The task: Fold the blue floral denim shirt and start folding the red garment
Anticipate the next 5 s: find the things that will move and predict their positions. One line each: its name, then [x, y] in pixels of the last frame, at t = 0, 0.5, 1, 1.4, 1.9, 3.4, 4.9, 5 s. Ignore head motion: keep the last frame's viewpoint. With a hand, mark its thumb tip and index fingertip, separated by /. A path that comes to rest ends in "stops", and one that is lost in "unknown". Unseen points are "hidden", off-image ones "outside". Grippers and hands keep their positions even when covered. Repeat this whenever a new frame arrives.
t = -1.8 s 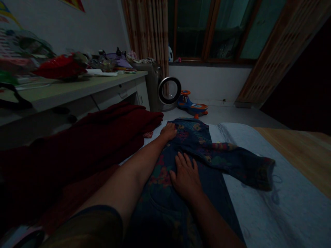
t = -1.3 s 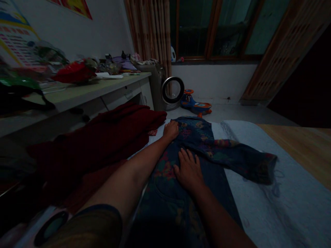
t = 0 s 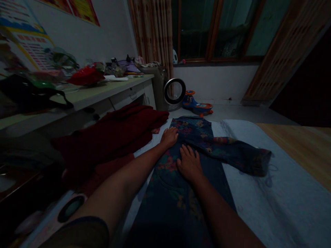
blue floral denim shirt: [190, 165] [190, 168] [190, 174] [190, 178] [188, 180] [189, 180] [195, 175] [195, 175]
left hand: [177, 134]/[179, 130] [173, 162]/[176, 155] [181, 217]/[178, 186] [181, 234]/[179, 197] outside/[181, 210] [178, 212]/[180, 196] [184, 145]/[184, 140] [185, 146]/[185, 140]
right hand: [178, 159]/[180, 148] [180, 159]/[180, 149] [179, 159]/[180, 149] [180, 160]/[183, 151] [174, 176]/[174, 165] [190, 174]/[187, 169] [245, 148]/[249, 146] [246, 149]/[247, 147]

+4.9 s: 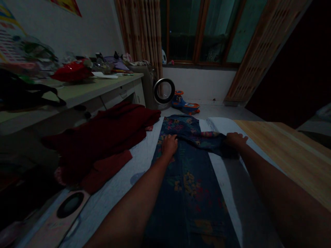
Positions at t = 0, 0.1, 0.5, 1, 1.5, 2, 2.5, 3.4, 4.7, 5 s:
blue floral denim shirt: [186, 165] [186, 165] [186, 164] [185, 161] [184, 159] [184, 158] [183, 158] [183, 163] [182, 166] [182, 166]
left hand: [176, 139]/[177, 136] [177, 141]/[177, 135] [177, 141]/[178, 134] [182, 143]/[178, 133] [177, 144]/[181, 137] [167, 138]/[170, 135] [168, 140]/[166, 135] [175, 141]/[167, 135] [166, 176]/[165, 163] [169, 178]/[167, 164]
right hand: [225, 140]/[228, 138] [226, 140]/[227, 139] [230, 125]/[231, 121] [192, 129]/[192, 127] [191, 127]/[192, 124] [182, 132]/[183, 128] [173, 137]/[171, 132] [173, 164]/[173, 152] [174, 169]/[174, 157] [175, 169]/[176, 156]

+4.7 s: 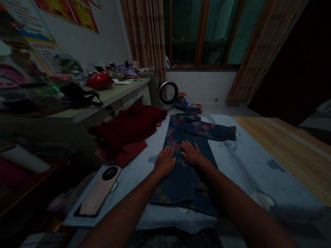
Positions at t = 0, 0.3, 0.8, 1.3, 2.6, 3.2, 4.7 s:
right hand: [181, 152]/[180, 144] [182, 153]/[182, 144] [183, 160]/[184, 150] [197, 169]/[201, 157] [181, 188]/[180, 169] [178, 168]/[175, 159] [175, 143]/[177, 138]

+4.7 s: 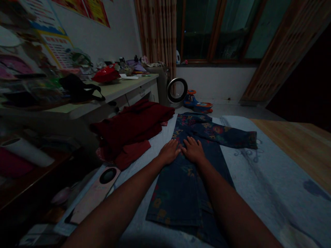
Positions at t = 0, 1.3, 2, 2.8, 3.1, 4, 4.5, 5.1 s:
blue floral denim shirt: [195, 154] [197, 157] [196, 159] [196, 162] [196, 159] [195, 158] [196, 161] [197, 160]
left hand: [180, 150]/[178, 141] [175, 170]/[172, 156] [173, 187]/[171, 168] [180, 180]/[179, 169] [194, 184]/[191, 167] [196, 187]/[193, 168] [196, 187]/[193, 168] [203, 188]/[198, 169]
right hand: [182, 147]/[183, 140] [182, 147]/[184, 141] [181, 179]/[179, 165] [198, 188]/[191, 184] [191, 161]/[185, 152] [191, 158]/[193, 147] [200, 183]/[199, 168] [214, 186]/[209, 182]

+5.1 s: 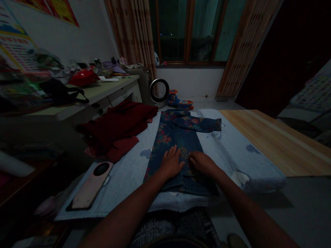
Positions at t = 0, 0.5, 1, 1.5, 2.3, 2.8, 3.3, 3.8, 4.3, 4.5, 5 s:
right hand: [191, 159]/[188, 158] [188, 140]/[191, 135] [193, 159]/[194, 149] [198, 176]/[199, 162] [199, 165]/[198, 160] stops

